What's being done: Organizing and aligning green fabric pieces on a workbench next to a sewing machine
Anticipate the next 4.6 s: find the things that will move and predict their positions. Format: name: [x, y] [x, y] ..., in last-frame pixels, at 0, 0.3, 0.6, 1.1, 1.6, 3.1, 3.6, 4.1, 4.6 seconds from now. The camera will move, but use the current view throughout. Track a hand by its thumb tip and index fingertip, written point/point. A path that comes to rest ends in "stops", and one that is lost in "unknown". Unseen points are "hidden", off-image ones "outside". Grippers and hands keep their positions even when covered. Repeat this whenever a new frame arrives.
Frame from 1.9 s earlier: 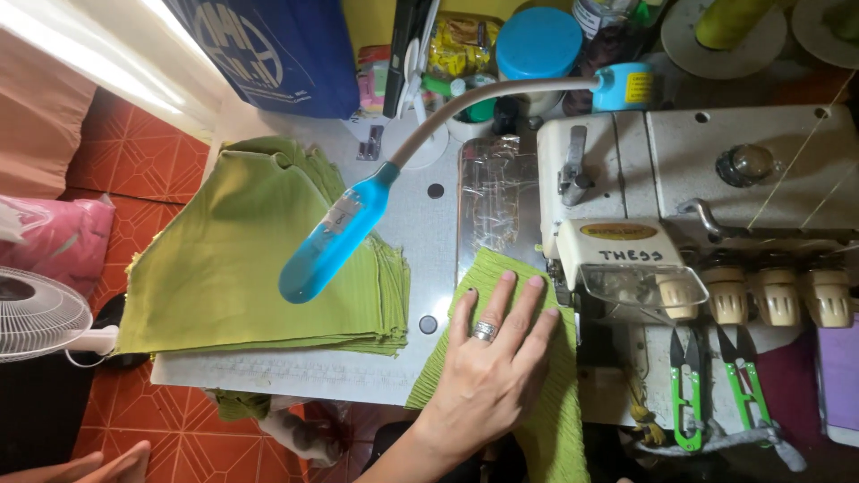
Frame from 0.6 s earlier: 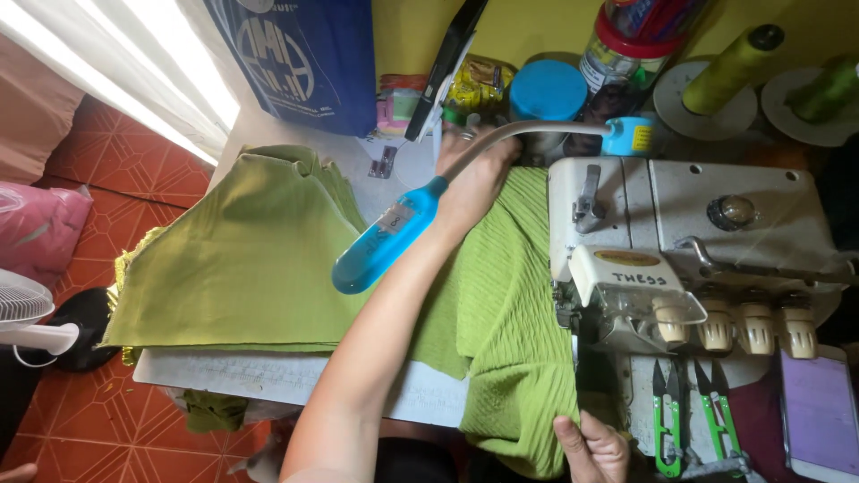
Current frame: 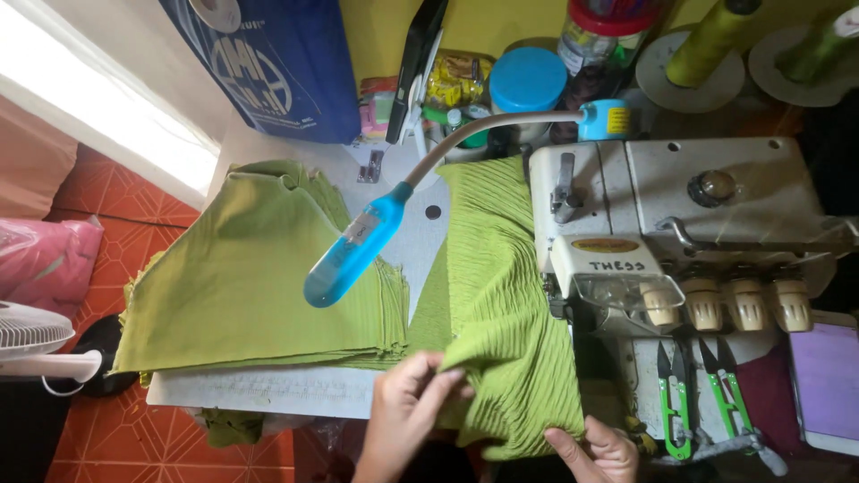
green ribbed fabric garment: [499, 315] [496, 316] [501, 302] [475, 254] [477, 226] [493, 307] [408, 265] [463, 296] [462, 310]
left hand: [459, 374]/[460, 377] [437, 298]/[442, 293] [444, 248]/[450, 243] [526, 342]/[520, 303] [508, 283]/[530, 236] [519, 282]/[498, 242] [160, 204]/[209, 183] [511, 323]/[542, 300] [559, 339]/[538, 327]
right hand: [551, 434]/[570, 418] [539, 428]/[549, 404] [540, 413]/[583, 365] [545, 370]/[551, 346] [549, 369]/[539, 348] [554, 376]/[542, 371] [542, 376]/[542, 376] [552, 394]/[556, 371] [559, 389]/[557, 365]

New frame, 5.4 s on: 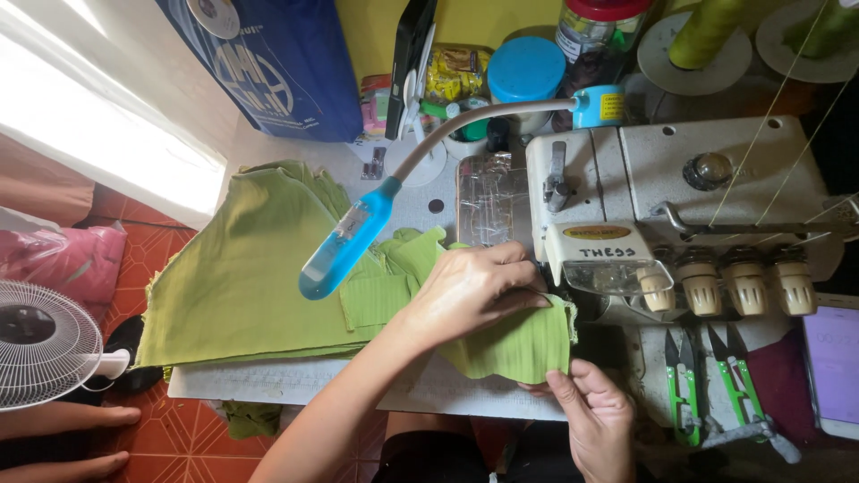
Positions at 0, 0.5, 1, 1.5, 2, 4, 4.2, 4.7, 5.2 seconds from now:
green ribbed fabric garment: [463, 309] [448, 291] [457, 295] [463, 276] [443, 257] [313, 300] [305, 297] [354, 398] [518, 381]
green thread snips: [738, 377] [738, 377] [738, 377] [738, 377] [738, 377] [780, 376] [749, 363] [748, 379] [748, 379]
left hand: [545, 300]/[533, 287] [524, 279]/[520, 287] [568, 379]/[565, 309] [543, 337]/[517, 312] [534, 281]/[526, 225] [198, 337]/[136, 291] [364, 396]/[389, 365] outside [538, 339]/[511, 317]
right hand: [552, 374]/[545, 364] [536, 375]/[532, 374] [559, 396]/[555, 410] [566, 355]/[562, 382] [623, 346]/[612, 375] [747, 371]/[780, 371] [739, 370]/[777, 370] outside/[471, 477] [531, 432]/[525, 440]

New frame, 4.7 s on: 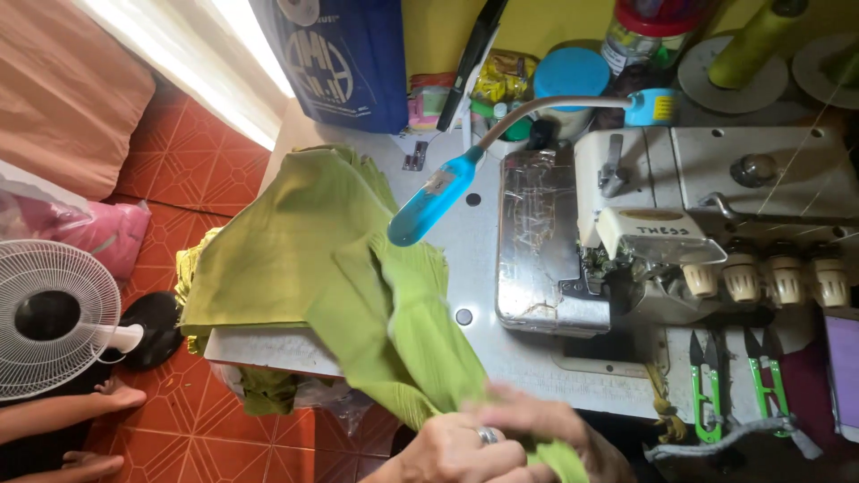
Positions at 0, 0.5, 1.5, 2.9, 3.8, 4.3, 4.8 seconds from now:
green ribbed fabric garment: [409, 342] [548, 353] [557, 337] [544, 277] [544, 267] [522, 230] [508, 207]
left hand: [506, 477]/[515, 435] [577, 305]/[552, 286] [578, 285]/[577, 229] [535, 236]/[523, 253] [574, 258]/[562, 209] [591, 320]/[584, 290] [567, 281]/[567, 241]
right hand: [517, 464]/[504, 431] [553, 408]/[545, 417] [577, 427]/[564, 425] [586, 390]/[582, 386] [579, 399]/[587, 369] [580, 362]/[584, 333] [580, 335]/[578, 301]

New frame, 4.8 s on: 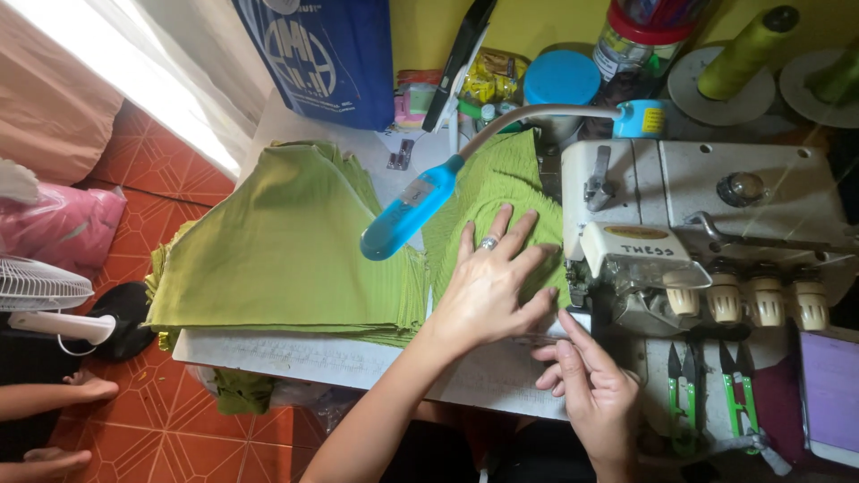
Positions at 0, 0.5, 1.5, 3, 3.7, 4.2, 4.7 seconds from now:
green ribbed fabric garment: [494, 215] [489, 245] [521, 284] [507, 287] [516, 296] [518, 293] [493, 298]
left hand: [552, 294]/[553, 252] [511, 245]/[502, 207] [547, 292]/[552, 263] [571, 331]/[574, 325] [586, 283]/[564, 278] [575, 280]/[551, 278] [556, 282]/[524, 268]
right hand: [563, 349]/[562, 314] [564, 363]/[548, 348] [582, 364]/[572, 372] [576, 376]/[572, 363] [633, 365]/[565, 359] [579, 370]/[569, 363] [538, 369]/[531, 386]

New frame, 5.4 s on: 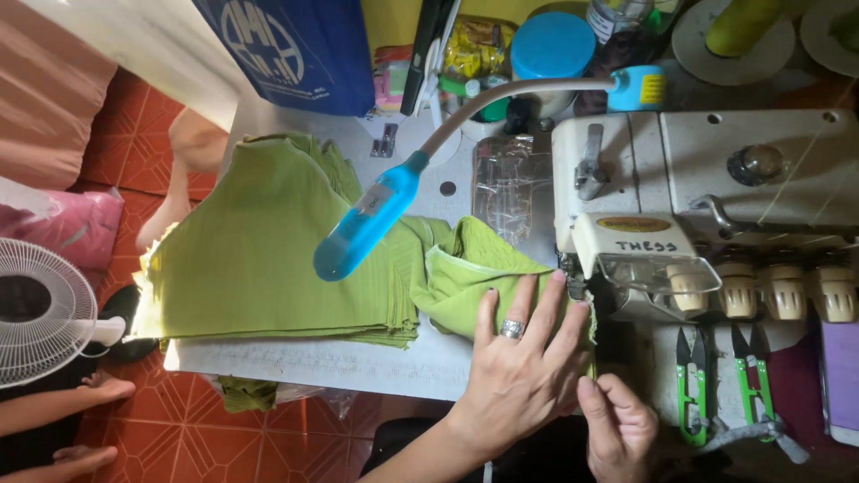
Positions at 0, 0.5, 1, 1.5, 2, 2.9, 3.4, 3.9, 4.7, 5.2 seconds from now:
green ribbed fabric garment: [483, 288] [480, 257] [470, 243] [456, 266] [460, 271] [507, 422] [568, 426] [569, 403] [477, 420] [294, 280]
green thread snips: [752, 376] [752, 376] [744, 360] [737, 401] [545, 301] [765, 385] stops
left hand: [586, 359]/[581, 303] [551, 311]/[525, 281] [539, 245]/[523, 195] [462, 279]/[448, 237] [486, 337]/[463, 300] [522, 457]/[518, 459] unknown
right hand: [584, 383]/[579, 409] [579, 325]/[567, 355] [732, 376]/[742, 379] [735, 414]/[748, 388] [540, 319]/[547, 299] [679, 439]/[726, 376] [627, 360]/[632, 342] [663, 353]/[678, 347] [629, 460]/[611, 433] [387, 402]/[375, 390]

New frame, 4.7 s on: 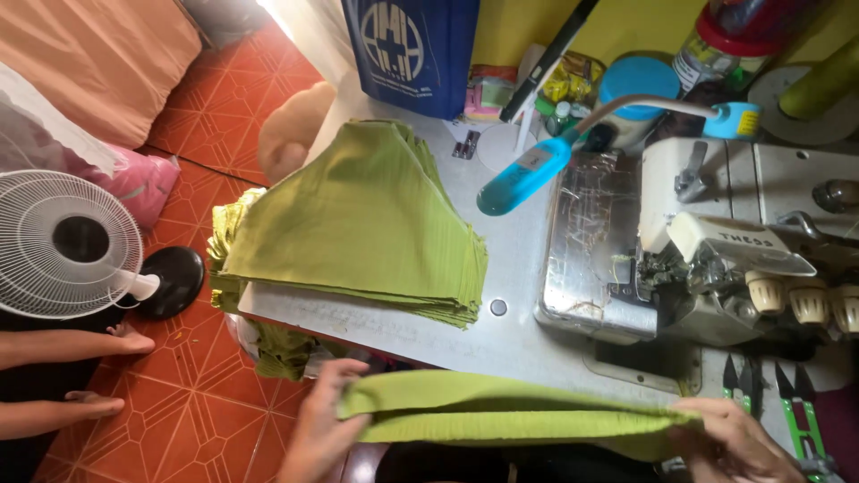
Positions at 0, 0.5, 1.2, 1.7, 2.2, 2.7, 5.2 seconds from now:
green ribbed fabric garment: [510, 413] [373, 248] [356, 222] [343, 243] stops
green ribbed fabric garment: hidden hidden hidden hidden outside outside [608, 336]
left hand: [366, 419]/[369, 373] [157, 219]/[150, 181] [216, 272]/[233, 242] [397, 179]/[388, 156] unknown
right hand: [686, 437]/[668, 415] [520, 317]/[516, 303] [466, 299]/[450, 298] [506, 432]/[487, 422] outside outside unknown

